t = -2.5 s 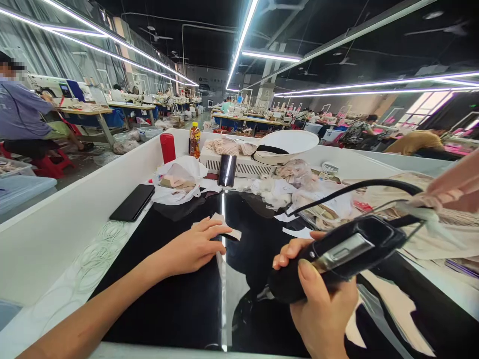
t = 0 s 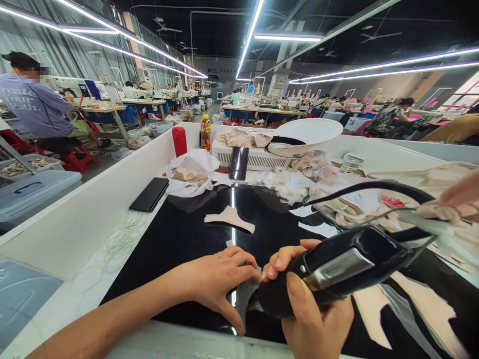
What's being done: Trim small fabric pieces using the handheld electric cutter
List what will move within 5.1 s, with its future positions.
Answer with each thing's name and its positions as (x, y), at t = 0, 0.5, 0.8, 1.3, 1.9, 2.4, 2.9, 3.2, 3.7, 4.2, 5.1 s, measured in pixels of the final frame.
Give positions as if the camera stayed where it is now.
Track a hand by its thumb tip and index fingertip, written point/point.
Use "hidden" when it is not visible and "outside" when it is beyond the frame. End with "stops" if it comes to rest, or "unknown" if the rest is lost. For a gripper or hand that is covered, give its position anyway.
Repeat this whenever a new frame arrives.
black handheld electric cutter: (337, 269) (344, 285) (366, 287) (396, 281) (370, 278) (371, 268) (372, 280) (373, 280) (378, 292) (394, 290) (396, 256)
sheer mesh fabric piece: (244, 292) (246, 293) (248, 286) (256, 297) (263, 301) (269, 296) (271, 294) (272, 294) (272, 292) (274, 291) (278, 284)
left hand: (244, 341)/(266, 285) (246, 340)/(263, 289) (251, 295)/(257, 277) (251, 287)/(258, 286) (260, 305)/(265, 301) (263, 319)/(272, 307) (258, 335)/(276, 314) (261, 339)/(279, 315) (258, 336)/(278, 311) (261, 336)/(279, 312) (270, 338)/(286, 305)
right hand: (288, 267)/(303, 249) (296, 280)/(306, 257) (315, 281)/(326, 257) (340, 264)/(364, 251) (321, 269)/(338, 250) (319, 256)/(341, 244) (322, 268)/(340, 251) (322, 269)/(340, 251) (324, 279)/(340, 258) (336, 269)/(354, 253) (338, 245)/(362, 238)

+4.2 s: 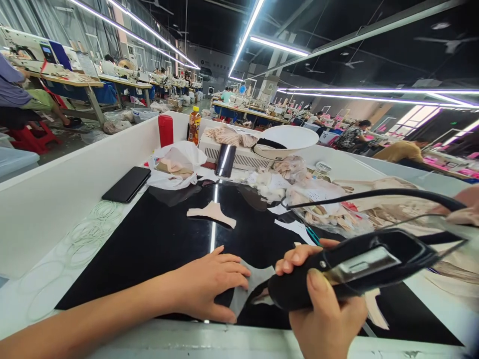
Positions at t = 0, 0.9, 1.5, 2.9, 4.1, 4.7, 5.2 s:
black handheld electric cutter: (350, 271) (348, 247) (354, 246) (348, 222) stops
sheer mesh fabric piece: (249, 281) (253, 275) (253, 275) (242, 278) (211, 209) (211, 212) hidden
left hand: (234, 323)/(252, 299) (242, 324)/(259, 293) (240, 319)/(259, 292) (234, 268)/(236, 269) (203, 206)/(206, 209) (202, 210)/(205, 212) (203, 210)/(205, 207)
right hand: (305, 258)/(320, 244) (307, 238)/(326, 233) (314, 235)/(332, 231) (273, 264)/(268, 250) (222, 209)/(218, 214) (220, 212)/(216, 216) (256, 291)/(253, 293)

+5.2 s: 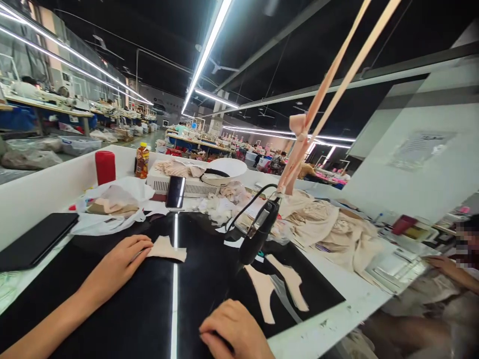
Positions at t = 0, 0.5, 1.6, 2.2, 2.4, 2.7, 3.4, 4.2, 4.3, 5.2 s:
sheer mesh fabric piece: hidden hidden hidden hidden hidden hidden hidden (260, 297) (262, 291) (285, 271)
gray mesh scrap strip: (283, 293) (283, 293) (286, 279) (286, 277) (284, 276) (286, 272) (286, 280) stops
left hand: (150, 252)/(153, 247) (199, 301)/(207, 303) (256, 334)/(257, 311) (255, 335)/(256, 314) (254, 334)/(254, 315) (255, 337)/(253, 316) (242, 314)/(249, 316) (244, 323)/(252, 325) (245, 323)/(252, 325) (251, 317)/(260, 319)
right hand: (204, 327)/(204, 332) (279, 300)/(273, 298) (288, 279)/(283, 284) (285, 285)/(280, 272) (279, 284)/(270, 274) (278, 274)/(272, 273) (262, 316)/(255, 322) (268, 292)/(265, 300) (269, 279)/(266, 286) (313, 282)/(302, 287)

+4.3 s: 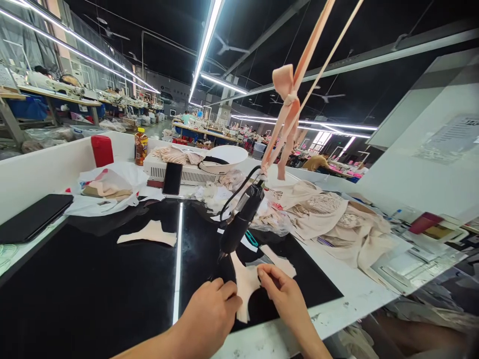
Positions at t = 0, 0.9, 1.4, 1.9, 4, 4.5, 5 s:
sheer mesh fabric piece: (249, 279) (269, 261) (216, 327) (196, 330) (167, 324) (169, 343) (158, 341)
left hand: (230, 307)/(236, 310) (235, 302)/(244, 305) (225, 270)/(218, 313) (218, 314)/(207, 315) (171, 298)/(166, 297) (176, 312)/(171, 315) (166, 296)/(161, 313)
right hand: (257, 268)/(254, 274) (296, 274)/(285, 278) unknown

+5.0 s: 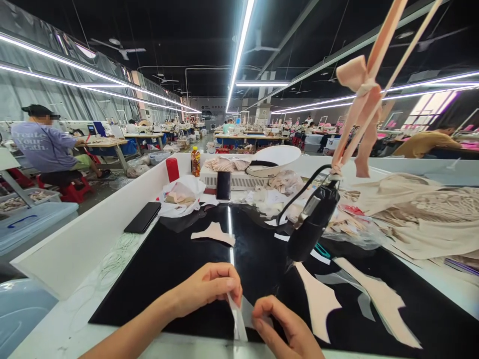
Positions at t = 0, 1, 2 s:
sheer mesh fabric piece: (239, 319) (238, 293) (239, 291)
left hand: (240, 283)/(235, 298) (230, 293)/(215, 311) (225, 285)/(226, 296)

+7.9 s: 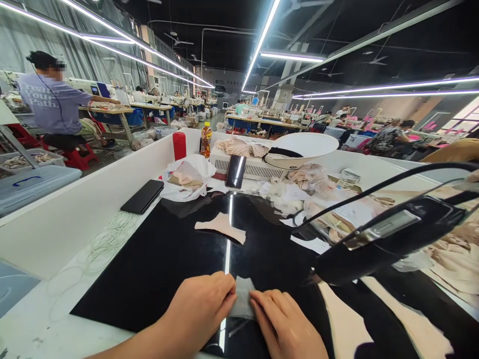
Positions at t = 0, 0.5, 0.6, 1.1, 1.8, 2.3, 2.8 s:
sheer mesh fabric piece: (242, 299) (242, 299) (242, 299) (242, 299) (242, 299) (242, 299) (260, 320)
sheer mesh fabric piece: (242, 298) (242, 298) (242, 299) (241, 297) (248, 295) (248, 294) (260, 315)
left hand: (229, 292)/(228, 301) (229, 293)/(227, 301) (229, 293)/(227, 301) (227, 288)/(227, 298) (247, 305)/(255, 301) (248, 308)/(254, 301) (257, 331)/(256, 310)
right hand: (258, 305)/(250, 295) (258, 303)/(250, 293) (258, 303)/(250, 295) (255, 302)/(249, 296) (258, 304)/(250, 303) (257, 304)/(250, 302) (332, 291)/(350, 287)

